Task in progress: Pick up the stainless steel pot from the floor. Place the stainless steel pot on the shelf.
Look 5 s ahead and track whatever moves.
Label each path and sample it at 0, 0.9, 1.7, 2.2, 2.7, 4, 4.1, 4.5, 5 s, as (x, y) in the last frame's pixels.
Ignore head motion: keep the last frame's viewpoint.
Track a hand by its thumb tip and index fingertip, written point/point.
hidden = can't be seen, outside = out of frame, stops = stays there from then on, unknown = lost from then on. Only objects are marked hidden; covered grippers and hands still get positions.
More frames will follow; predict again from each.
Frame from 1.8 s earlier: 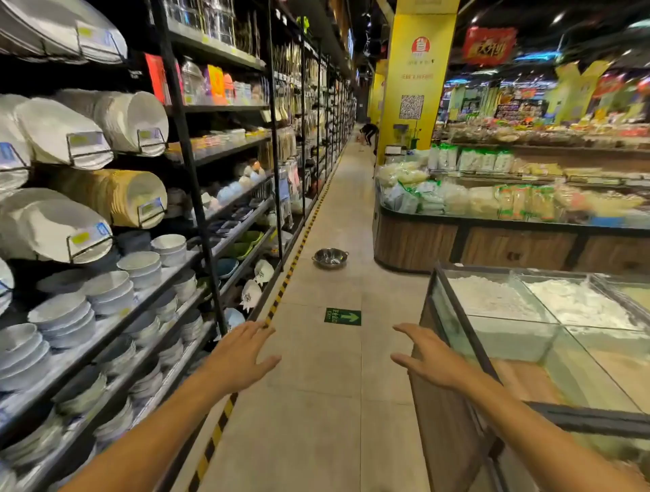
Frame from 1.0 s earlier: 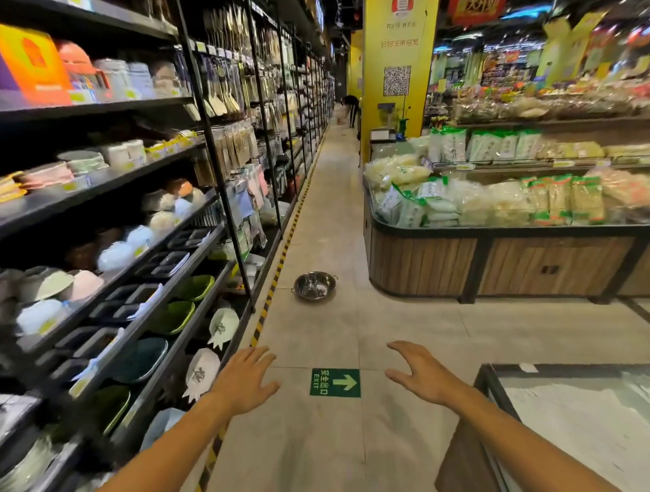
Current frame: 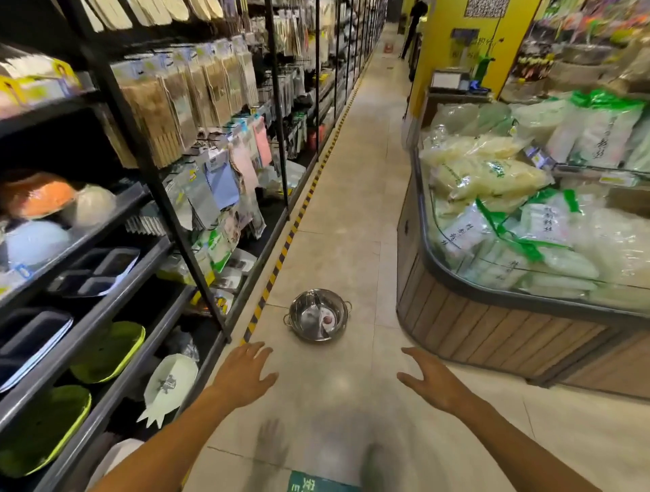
divided stainless steel pot: (318, 315) (318, 315) (317, 312) (313, 287) (297, 204) outside outside outside hidden
left hand: (277, 370)/(270, 346) (292, 280)/(283, 283) (301, 325)/(285, 320) (294, 299)/(274, 291) (278, 206)/(247, 194) outside outside unknown
right hand: (396, 373)/(402, 351) (355, 268)/(357, 264) (338, 311)/(345, 299) (336, 280)/(343, 270) (331, 201)/(335, 187) (252, 408)/(180, 385) (245, 478)/(158, 463) outside unknown

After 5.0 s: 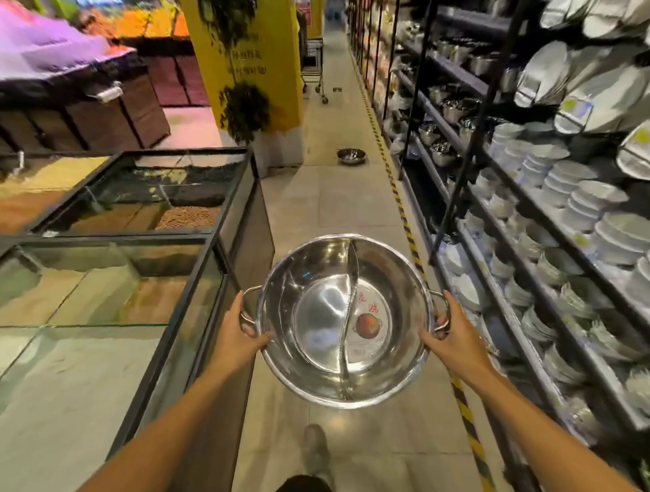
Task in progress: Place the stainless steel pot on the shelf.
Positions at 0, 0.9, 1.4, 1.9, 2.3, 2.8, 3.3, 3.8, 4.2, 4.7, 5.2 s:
divided stainless steel pot: (345, 321) (345, 154) (345, 115) (359, 103) (376, 110) (387, 144) (399, 174) (406, 177) (409, 177) (419, 184) (428, 189)
left hand: (278, 337)/(242, 290) (312, 164)/(302, 150) (321, 123)/(319, 106) (338, 112)/(339, 97) (356, 113)/(353, 106) (372, 145)/(371, 140) (388, 170)/(387, 166) (395, 173)/(396, 167) (398, 176)/(399, 167) (406, 183)/(408, 172) (416, 186)/(415, 180)
right hand: (413, 329)/(438, 286) (378, 165)/(388, 152) (371, 129)/(379, 120) (379, 114)/(388, 108) (393, 119)/(409, 123) (402, 158)/(412, 159) (414, 187)/(419, 184) (421, 188)/(432, 190) (420, 191)/(435, 189) (430, 199)/(440, 199) (437, 203)/(446, 204)

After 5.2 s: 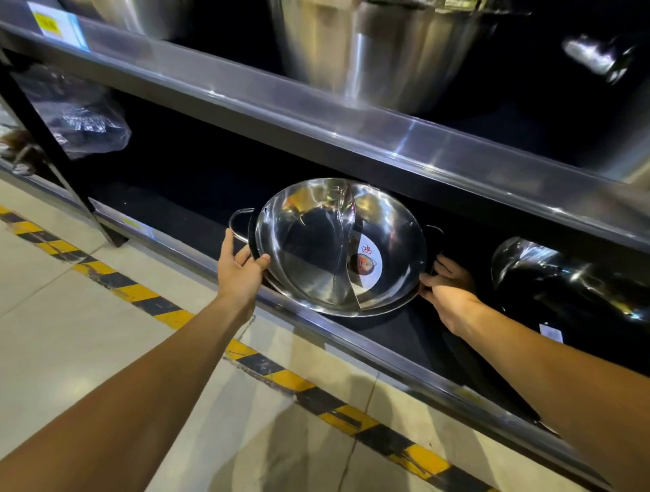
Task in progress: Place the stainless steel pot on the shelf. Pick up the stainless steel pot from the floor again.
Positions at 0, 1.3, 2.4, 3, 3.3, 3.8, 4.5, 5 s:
left hand: (265, 264)/(229, 234) (306, 319)/(318, 262) unknown
right hand: (420, 277)/(436, 256) (410, 312)/(422, 265) unknown

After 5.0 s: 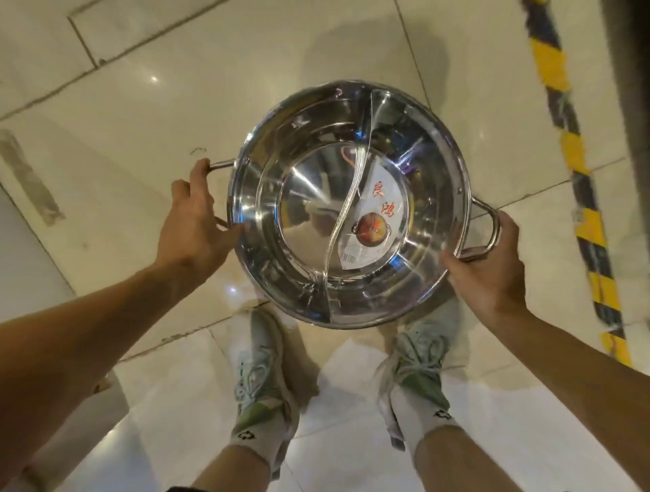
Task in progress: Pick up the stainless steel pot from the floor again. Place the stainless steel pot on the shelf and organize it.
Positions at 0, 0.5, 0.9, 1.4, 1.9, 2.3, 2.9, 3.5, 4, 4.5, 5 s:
divided stainless steel pot: (348, 205) hidden hidden hidden hidden hidden hidden outside outside outside outside

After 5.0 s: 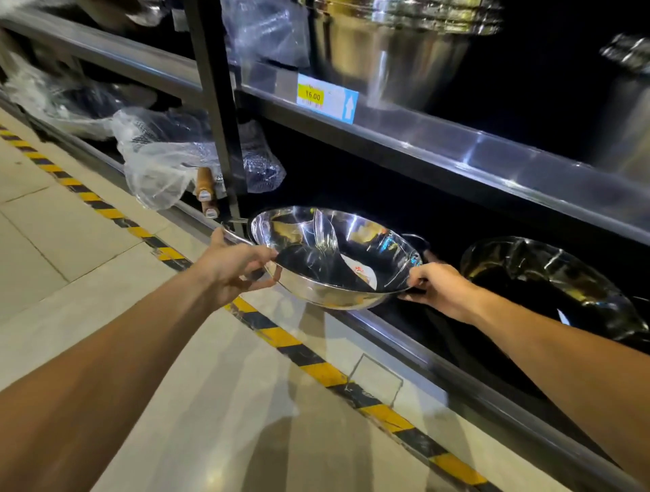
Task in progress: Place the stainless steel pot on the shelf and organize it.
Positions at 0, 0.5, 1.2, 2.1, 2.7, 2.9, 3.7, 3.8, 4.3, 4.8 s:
divided stainless steel pot: (333, 258) (352, 227) (349, 236) (350, 223) (351, 212) stops
left hand: (275, 260)/(242, 224) (285, 244)/(250, 218) (292, 256)/(261, 233) (330, 260)/(318, 236) (326, 264)/(319, 235) (326, 274)/(328, 245) (369, 273)/(364, 242) (412, 291)/(410, 261) (461, 306)/(463, 278) (466, 323)/(485, 289)
right hand: (407, 285)/(416, 251) (409, 250)/(437, 238) (394, 253)/(426, 243) (385, 276)/(394, 254) (370, 275)/(380, 246) (371, 276)/(378, 247) (413, 274)/(414, 243) (455, 290)/(457, 259) (564, 400)/(567, 364) (560, 399)/(573, 360)

